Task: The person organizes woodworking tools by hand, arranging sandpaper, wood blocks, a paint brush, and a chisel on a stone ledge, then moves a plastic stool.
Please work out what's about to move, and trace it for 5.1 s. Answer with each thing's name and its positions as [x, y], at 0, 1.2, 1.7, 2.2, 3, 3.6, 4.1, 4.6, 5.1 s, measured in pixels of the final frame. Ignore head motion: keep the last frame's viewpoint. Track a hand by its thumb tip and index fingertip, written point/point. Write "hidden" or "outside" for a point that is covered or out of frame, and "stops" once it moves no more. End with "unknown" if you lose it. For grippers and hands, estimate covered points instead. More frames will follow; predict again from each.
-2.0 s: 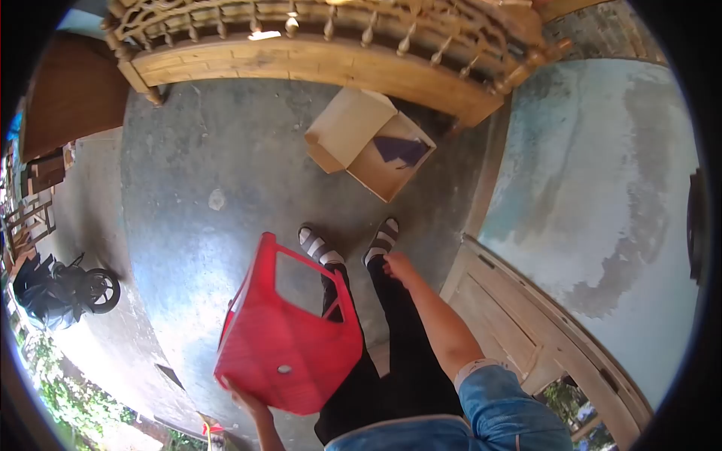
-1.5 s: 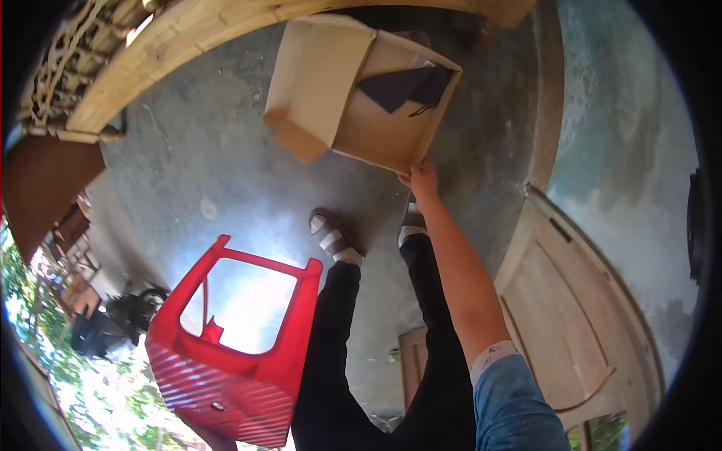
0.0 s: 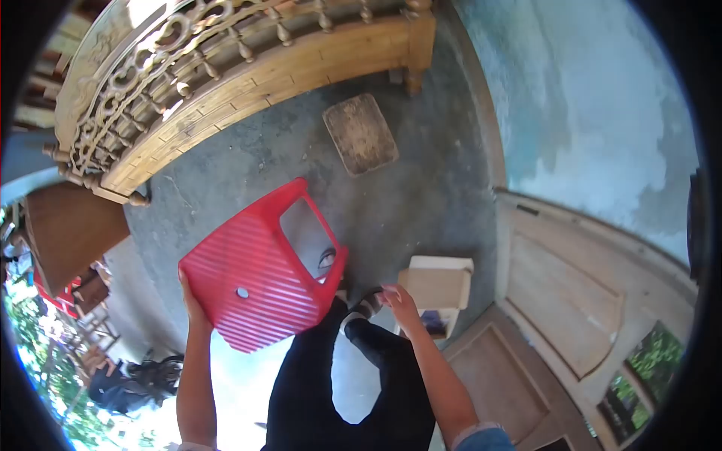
red plastic stool: [265, 271] [269, 202] [269, 203] [265, 205] [279, 200] [298, 209] [290, 192] stops
small worn wooden stool: [361, 134] [361, 134] [441, 130] [445, 135] [475, 147] [475, 147] [475, 147] hidden hidden
left hand: [180, 272]/[202, 261] [209, 155]/[216, 162] [205, 157]/[207, 163] [203, 165]/[198, 168] [210, 154]/[218, 157] [239, 209]/[223, 206] [263, 358]/[263, 351] outside/[378, 443] [430, 430]/[436, 418]
right hand: [385, 292]/[383, 284] [484, 165]/[492, 160] [427, 144]/[420, 116] [427, 149]/[417, 115] [400, 174]/[401, 168] [322, 218]/[339, 192] [363, 245]/[370, 213] [423, 230]/[425, 223] [319, 389]/[318, 377]

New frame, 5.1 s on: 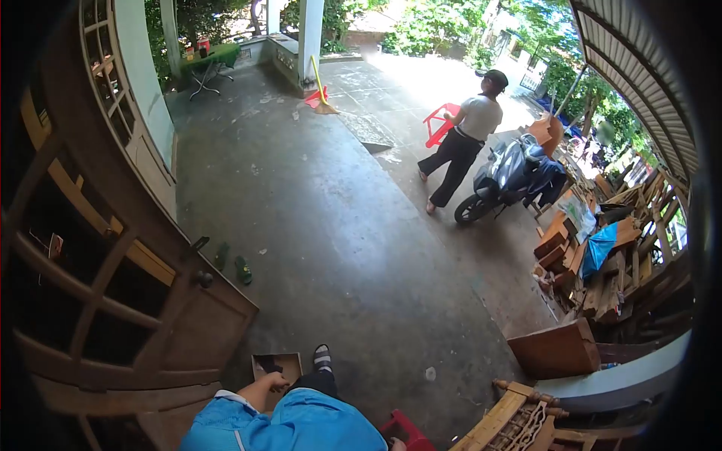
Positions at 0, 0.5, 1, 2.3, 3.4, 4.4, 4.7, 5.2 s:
left hand: [291, 383]/[286, 385] [283, 217]/[286, 221] [234, 245]/[237, 251] [243, 101]/[244, 104] [246, 64]/[247, 66] [256, 40]/[255, 41] [260, 37]/[259, 39] [267, 31]/[267, 33]
right hand: [390, 434]/[390, 435] [367, 314]/[369, 318] [329, 189]/[330, 194] [291, 67]/[291, 70] [281, 43]/[281, 44] stops

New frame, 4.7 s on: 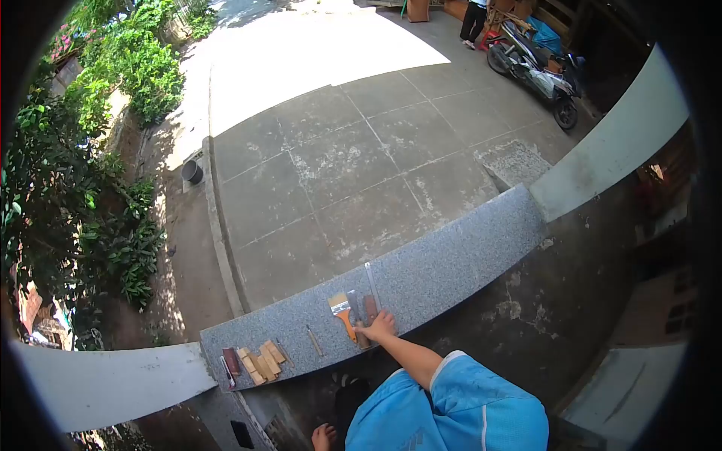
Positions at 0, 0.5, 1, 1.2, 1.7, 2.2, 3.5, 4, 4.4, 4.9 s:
steel ruler: [373, 293] [370, 294] [355, 298] [359, 297] [358, 297] [357, 298] [357, 302] [354, 304] [346, 315] [351, 320]
long brown sandpaper roll: [371, 308] [366, 310] [356, 311] [356, 311] [357, 311] [356, 315] [352, 317] [349, 317] [341, 328] [344, 331]
left hand: [320, 424]/[325, 423] [279, 405]/[283, 404] [284, 429]/[287, 428] [281, 425]/[284, 424] [288, 426]/[290, 426] [289, 420]/[292, 419] [288, 422]/[291, 421] [272, 421]/[277, 419] [253, 395]/[252, 393] [241, 371]/[235, 371]
right hand: [353, 330]/[384, 310] [354, 331]/[380, 317] [345, 334]/[369, 318] [346, 335]/[370, 318] [343, 336]/[368, 320] [340, 338]/[369, 320] [350, 335]/[366, 311] [344, 329]/[349, 307] [342, 344]/[352, 331] [348, 384]/[358, 374]

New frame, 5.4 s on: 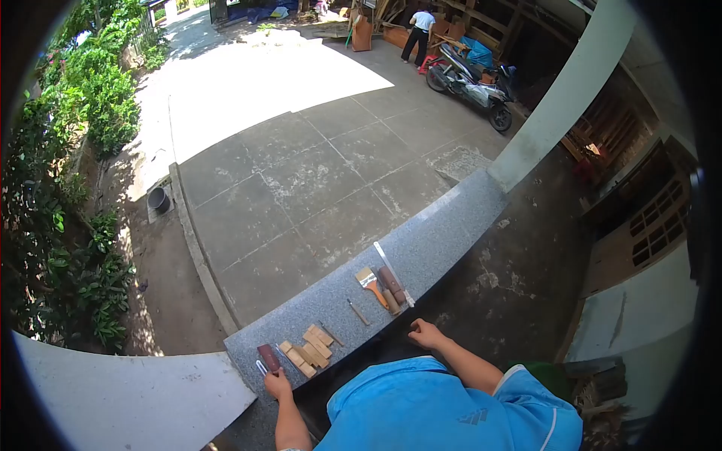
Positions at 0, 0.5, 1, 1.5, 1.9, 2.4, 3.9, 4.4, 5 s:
short reddish folded sandpaper: [270, 359] [286, 339] [352, 309] [355, 305] [352, 308] [363, 297] [363, 309] [373, 302] [373, 302]
light wood block: hidden hidden [349, 338] [351, 335] [352, 336] [355, 328] [329, 339] [331, 334] [334, 326]
left hand: [281, 369]/[276, 374] [297, 356]/[291, 354] [354, 349]/[350, 345] [358, 345]/[355, 342] [357, 344]/[352, 341] [359, 345]/[354, 342] [334, 352]/[331, 355] [336, 343]/[334, 348] [341, 338]/[335, 339]
right hand: [410, 335]/[413, 327] [362, 332]/[364, 320] [347, 323]/[346, 315] [351, 319]/[349, 314] [350, 322]/[350, 319] [358, 310]/[358, 309] [368, 324]/[380, 312] [407, 335]/[413, 331] [424, 343]/[428, 340]

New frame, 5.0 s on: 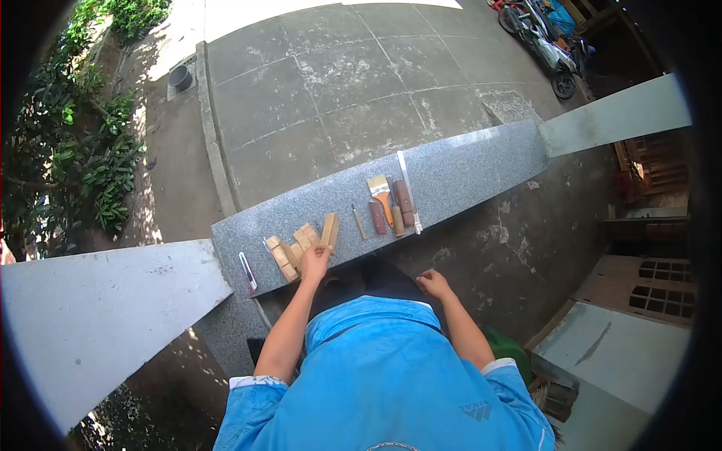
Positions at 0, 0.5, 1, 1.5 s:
light wood block: [329, 231] [350, 218] stops
left hand: [332, 248]/[326, 247] [329, 262]/[326, 258] [302, 297]/[300, 298] [286, 290]/[287, 290]
right hand: [418, 278]/[423, 275] [415, 278]/[418, 275] [405, 270]/[408, 268] [397, 268]/[399, 266]

